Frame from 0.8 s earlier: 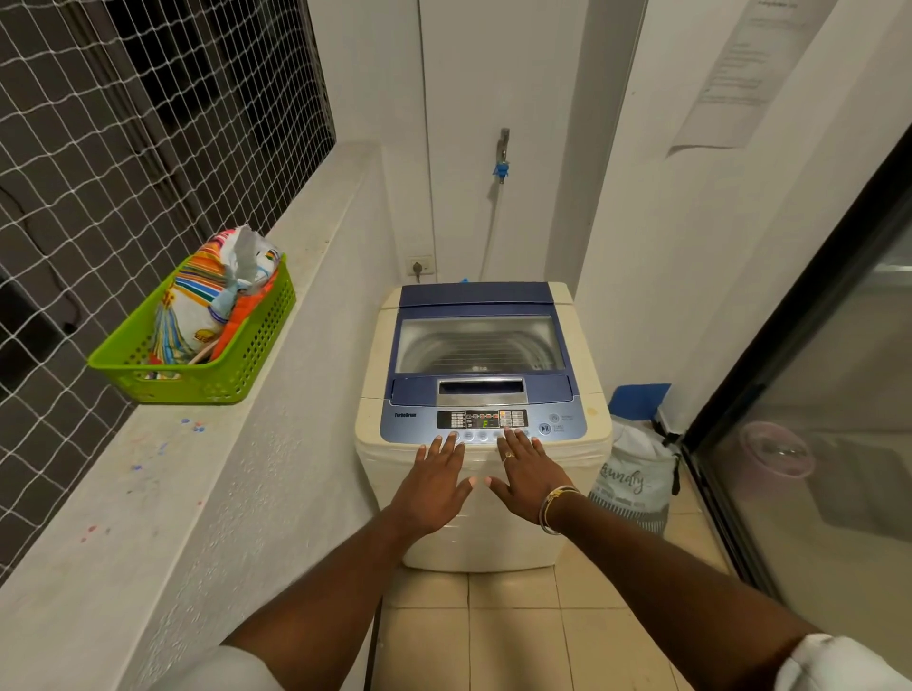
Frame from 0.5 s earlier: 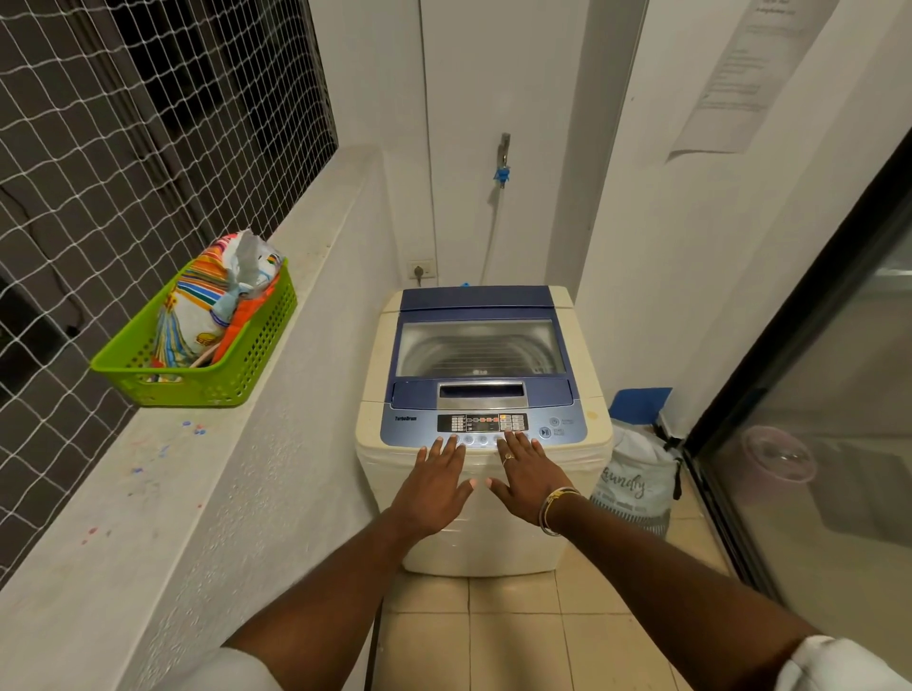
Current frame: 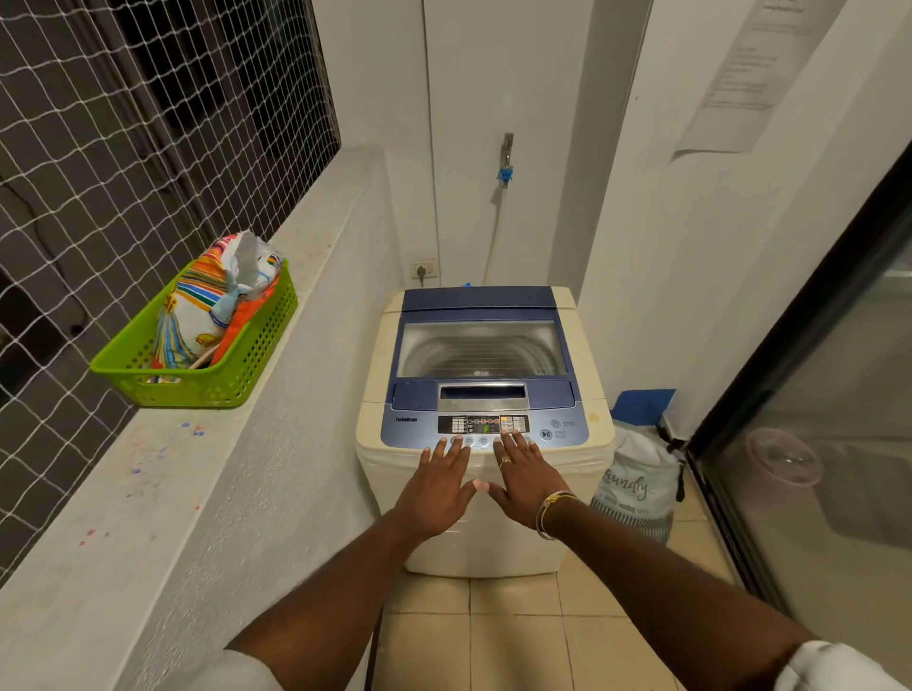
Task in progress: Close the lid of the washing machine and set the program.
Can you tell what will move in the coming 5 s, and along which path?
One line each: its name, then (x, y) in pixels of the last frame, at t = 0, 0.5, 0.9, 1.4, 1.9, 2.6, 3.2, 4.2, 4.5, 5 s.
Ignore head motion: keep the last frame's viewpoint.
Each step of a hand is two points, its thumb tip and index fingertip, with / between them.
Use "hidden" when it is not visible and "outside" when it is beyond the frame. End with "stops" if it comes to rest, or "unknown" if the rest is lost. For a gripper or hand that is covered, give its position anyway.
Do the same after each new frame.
left hand: (478, 478)/(466, 441) (477, 479)/(465, 443) (476, 479)/(463, 444) (471, 474)/(460, 441) (474, 471)/(464, 438) (463, 469)/(456, 438) (451, 460)/(450, 438) (470, 466)/(463, 433) (479, 471)/(469, 435) (487, 470)/(475, 433)
right hand: (481, 476)/(498, 436) (484, 480)/(497, 439) (481, 479)/(494, 438) (481, 475)/(490, 434) (480, 475)/(487, 435) (462, 475)/(465, 438) (467, 474)/(461, 437) (483, 469)/(499, 430) (488, 470)/(502, 428) (490, 469)/(506, 426)

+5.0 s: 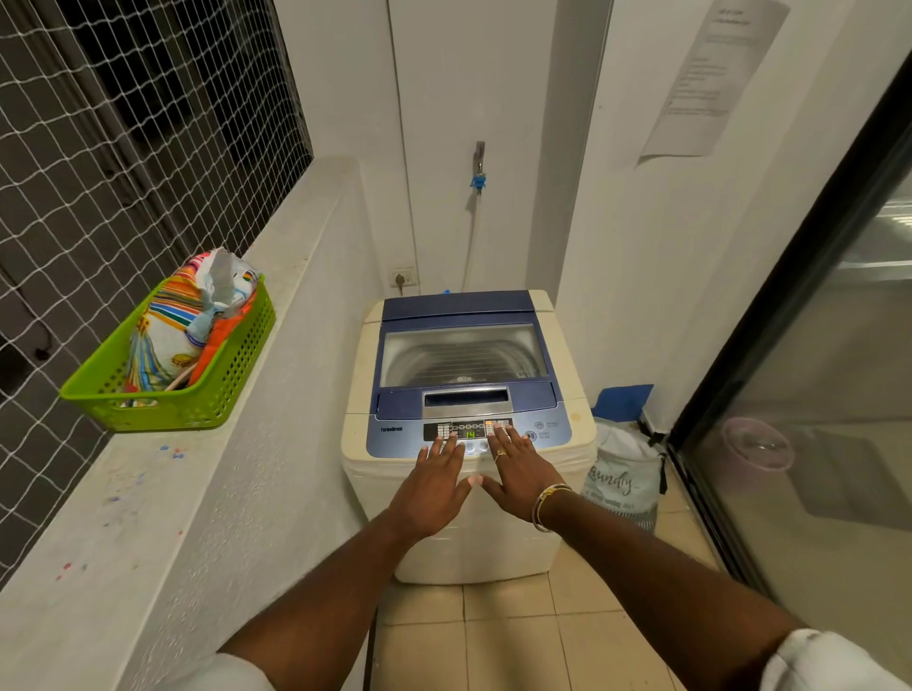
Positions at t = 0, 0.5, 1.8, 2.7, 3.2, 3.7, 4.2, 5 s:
left hand: (474, 475)/(460, 439) (474, 475)/(460, 439) (478, 481)/(464, 445) (500, 478)/(489, 446) (520, 470)/(511, 442) (524, 464)/(523, 437) (524, 458)/(525, 431) (514, 458)/(515, 429)
right hand: (477, 473)/(490, 430) (474, 473)/(489, 432) (479, 478)/(491, 438) (500, 476)/(511, 440) (522, 469)/(528, 440) (532, 463)/(532, 436) (532, 458)/(528, 434) (530, 451)/(531, 439)

